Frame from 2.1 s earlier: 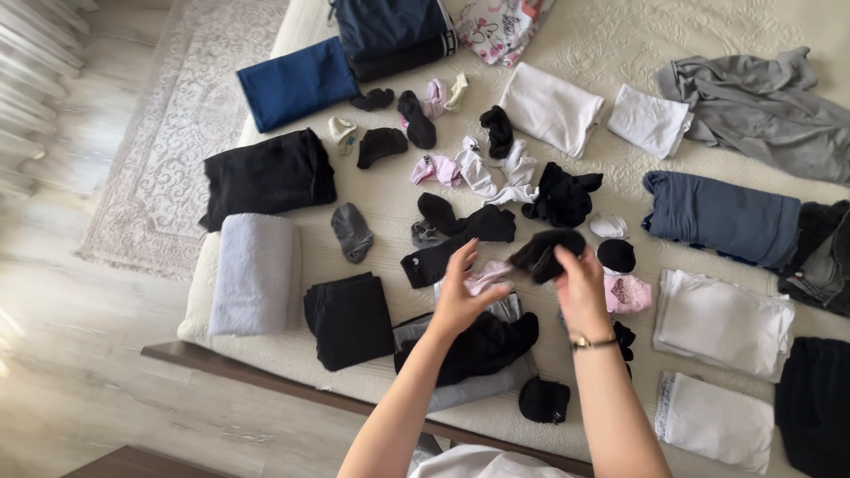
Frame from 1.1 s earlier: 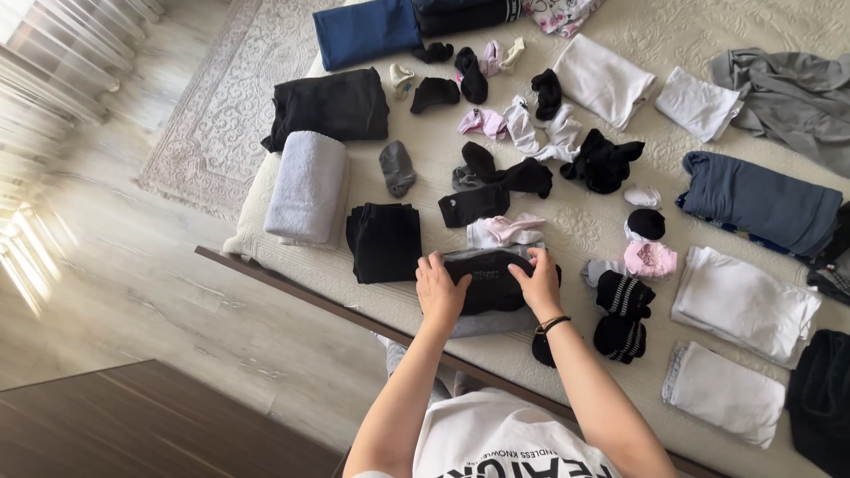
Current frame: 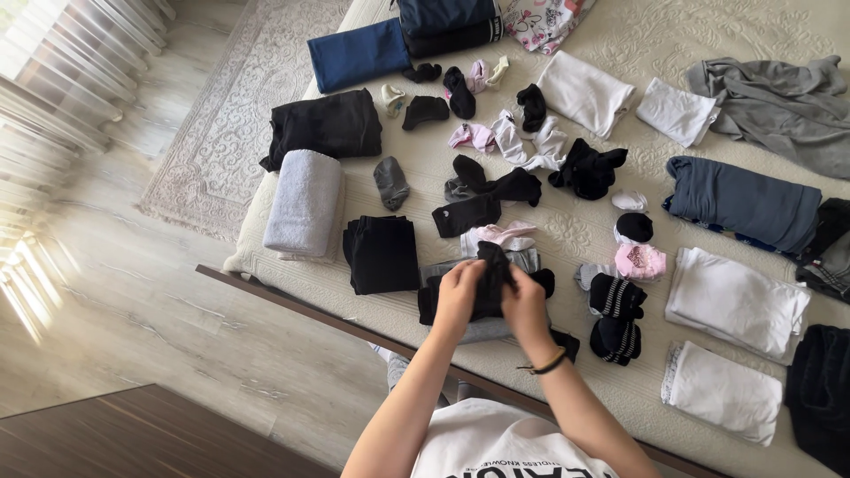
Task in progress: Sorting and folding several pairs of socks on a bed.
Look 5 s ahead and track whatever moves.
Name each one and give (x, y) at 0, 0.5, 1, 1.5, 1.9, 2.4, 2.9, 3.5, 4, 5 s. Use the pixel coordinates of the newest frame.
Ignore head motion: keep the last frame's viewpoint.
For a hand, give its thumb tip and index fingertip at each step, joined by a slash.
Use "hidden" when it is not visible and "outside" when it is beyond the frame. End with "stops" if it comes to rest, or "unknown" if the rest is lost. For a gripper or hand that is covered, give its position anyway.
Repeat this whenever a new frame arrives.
black sock with grey lettering: (493, 275) (498, 266) (500, 276) (555, 269) (556, 323) (539, 350) (593, 233) (590, 240) stops
rolled black sock pair: (566, 345) (566, 345) (566, 345) (566, 345) (566, 345) (538, 365) (592, 245) stops
plain black sock: (586, 178) (586, 178) (586, 178) (586, 178) (586, 178) (586, 178) (586, 178) (590, 165) (549, 226) (494, 177)
black ankle sock: hidden hidden hidden hidden hidden hidden hidden hidden (595, 151) (643, 178)
left hand: (478, 266)/(487, 263) (482, 269)/(485, 261) (483, 273)/(483, 274) (519, 238)/(558, 251) (550, 308)/(551, 305) (531, 354)/(518, 350) (581, 238)/(570, 221) (553, 214)/(550, 201) (538, 230)/(541, 229) (491, 182)/(492, 170)
right hand: (504, 283)/(501, 265) (514, 270)/(502, 264) (514, 283)/(514, 267) (579, 272)/(565, 261) (593, 323)/(594, 316) (537, 355)/(548, 349) (603, 233)/(600, 221) (577, 191)/(579, 189) (547, 231)/(552, 213) (663, 180)/(663, 170)

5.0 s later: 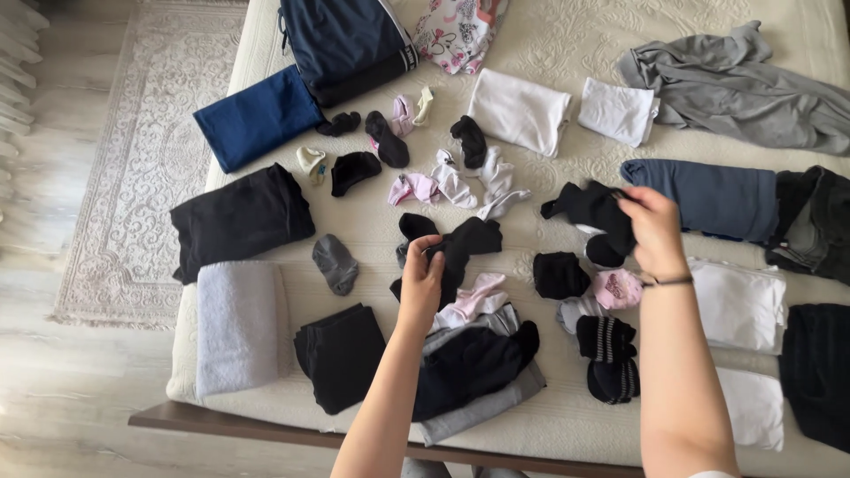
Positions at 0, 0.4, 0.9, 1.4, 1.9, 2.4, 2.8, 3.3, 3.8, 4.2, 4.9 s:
plain black sock: (445, 272) (434, 357) (388, 418) (383, 415) (383, 388) (369, 404) (412, 454) (442, 406) (486, 392) (476, 388) (472, 397)
black ankle sock: (602, 216) (588, 343) (500, 373) (489, 348) (503, 347) stops
left hand: (443, 255)/(440, 240) (416, 335)/(425, 334) (376, 387)/(382, 386) (386, 394)/(388, 390) (386, 398)/(393, 391) (378, 391)/(386, 386) (366, 389)/(408, 372) (442, 368)/(441, 357) (433, 364)/(440, 361) (440, 368)/(430, 355) (408, 296)/(398, 269)
right hand: (619, 202)/(617, 191) (609, 316)/(606, 309) (517, 343)/(509, 323) (508, 328)/(495, 314) (442, 358)/(423, 357) (452, 322)/(447, 312) (473, 358)/(464, 344) (455, 351)/(463, 338) (531, 347)/(525, 322) (521, 349)/(529, 333) (399, 229)/(392, 220)

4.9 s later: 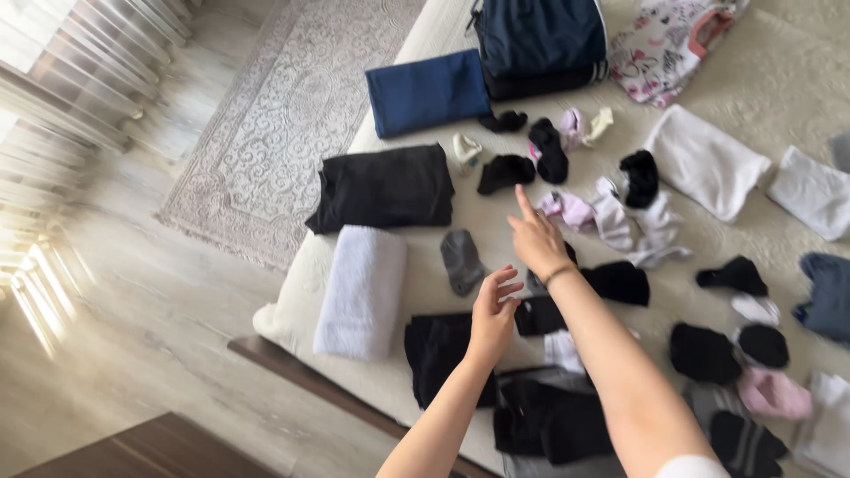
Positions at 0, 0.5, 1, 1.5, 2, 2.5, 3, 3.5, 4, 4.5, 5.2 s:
black sock with small logo: (505, 173) (541, 238) (576, 339) (601, 399) (608, 419) (613, 455) (623, 443) outside (651, 476) (632, 465) outside
left hand: (516, 304)/(516, 274) (499, 258)/(481, 238) (538, 305)/(543, 301) (530, 347)/(558, 347) (563, 399)/(564, 374) (594, 438)/(603, 411) (590, 432)/(606, 397) (618, 455)/(630, 418) (625, 459)/(639, 425) (613, 454)/(611, 423) outside
right hand: (515, 232)/(509, 220) (538, 229)/(543, 216) (622, 358)/(605, 317) (658, 386)/(649, 377) (673, 408)/(673, 396) (645, 451)/(660, 443) (727, 450)/(720, 454) outside (703, 466)/(715, 468) outside outside

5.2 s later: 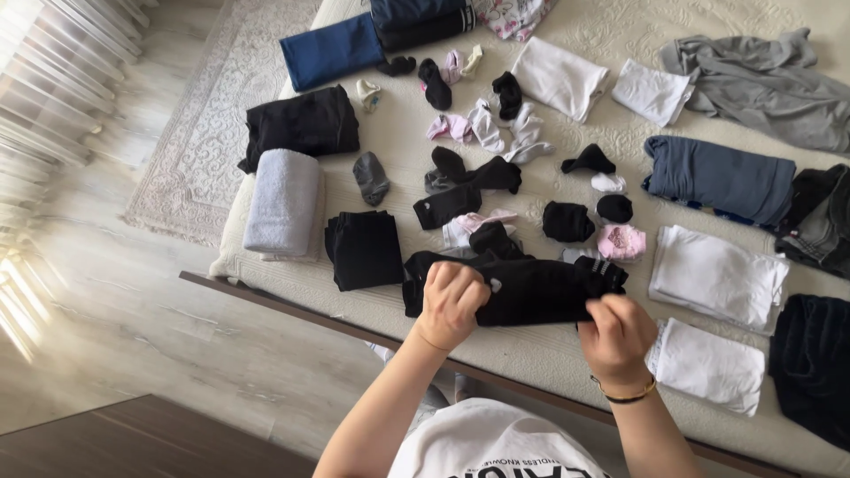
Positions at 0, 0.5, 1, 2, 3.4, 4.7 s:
black sock with small logo: (531, 292) (511, 222) (459, 191) (464, 200) (516, 309) (613, 202)
black sock with white logo: (446, 206) (446, 206) (455, 211) (466, 218) (513, 310) (613, 203)
left hand: (483, 290)/(481, 290) (451, 243)/(473, 208) (436, 201)/(412, 169) (456, 201)/(448, 198) (517, 262)/(521, 270) (581, 211)/(587, 200)
right hand: (594, 299)/(591, 300) (575, 225)/(566, 207) (506, 193)/(521, 168) (482, 194)/(500, 188) (536, 290)/(523, 293) (622, 189)/(632, 185)

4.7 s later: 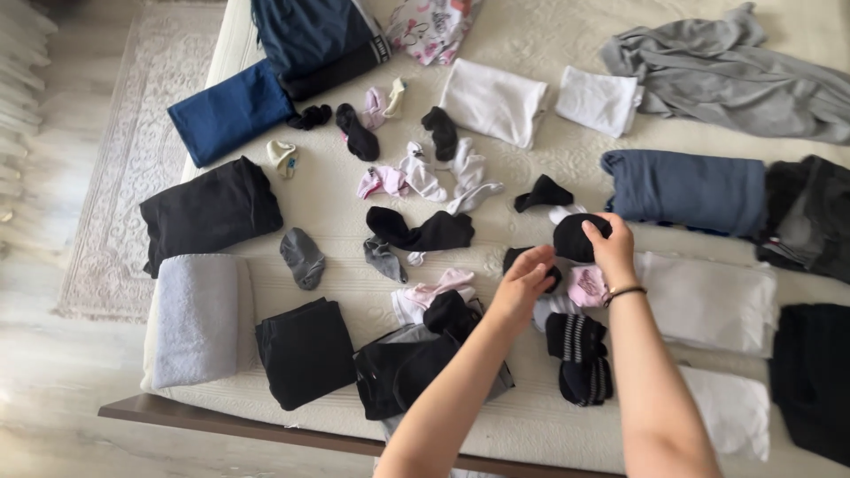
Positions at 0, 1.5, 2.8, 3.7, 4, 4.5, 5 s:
black sock with small logo: (579, 238) (579, 262) stops
black sock with white logo: (579, 238) (579, 262) stops
black low-cut sock: (543, 194) (453, 337) (424, 358) (414, 358) (412, 367) (413, 372) (417, 358)
left hand: (544, 265)/(550, 248) (416, 327)/(417, 322) (383, 351)/(394, 336) (388, 358)/(362, 323) (388, 361)/(373, 333) (396, 367)/(386, 351) (419, 336)/(406, 332)
right hand: (587, 221)/(596, 213) (490, 301)/(482, 292) (466, 341)/(463, 326) (444, 340)/(442, 330) (437, 360)/(445, 331) (443, 359)/(451, 342) (426, 346)/(439, 327)

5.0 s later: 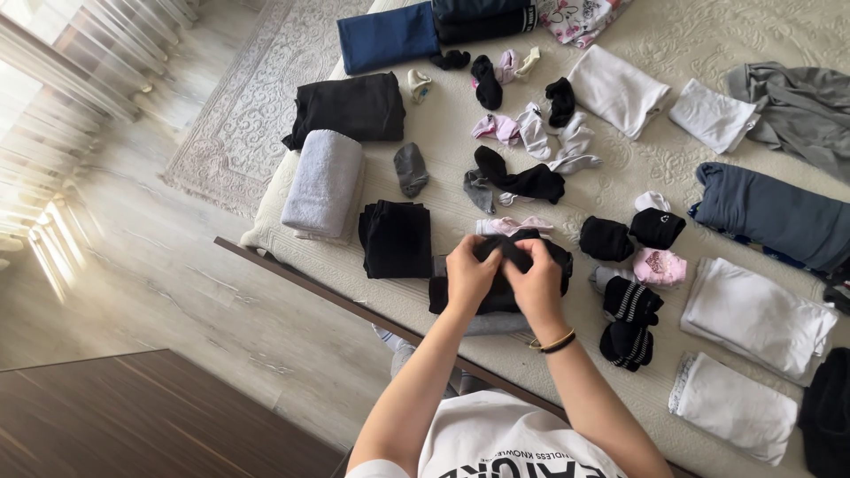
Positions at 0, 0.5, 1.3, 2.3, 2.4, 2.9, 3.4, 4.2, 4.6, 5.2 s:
black ankle sock: (555, 259) (555, 259) (555, 259) (555, 259) (555, 259) (546, 251) (531, 260) (508, 229) hidden hidden
black low-cut sock: (503, 252) (515, 250) (523, 291) (620, 243) (620, 244) (624, 236) stops
small crumpled black sock: (450, 60) (450, 60) (450, 60) (450, 60) (450, 60) (450, 60) (450, 60) (450, 60) (450, 60) (479, 120)
left hand: (501, 245)/(488, 242) (508, 259)/(509, 248) (521, 260)/(524, 266) (543, 259)/(551, 256) (523, 247)/(529, 245) (523, 257)/(524, 257) (513, 287)/(521, 279) (472, 260)/(473, 232) (466, 161)/(467, 134) (479, 145)/(474, 139)
right hand: (503, 257)/(520, 244) (514, 263)/(518, 237) (544, 286)/(529, 273) (612, 246)/(634, 240) (613, 251)/(641, 241) (541, 265)/(557, 266) (522, 290)/(533, 254) (506, 225)/(519, 228) (468, 104)/(470, 102) (477, 129)/(494, 105)

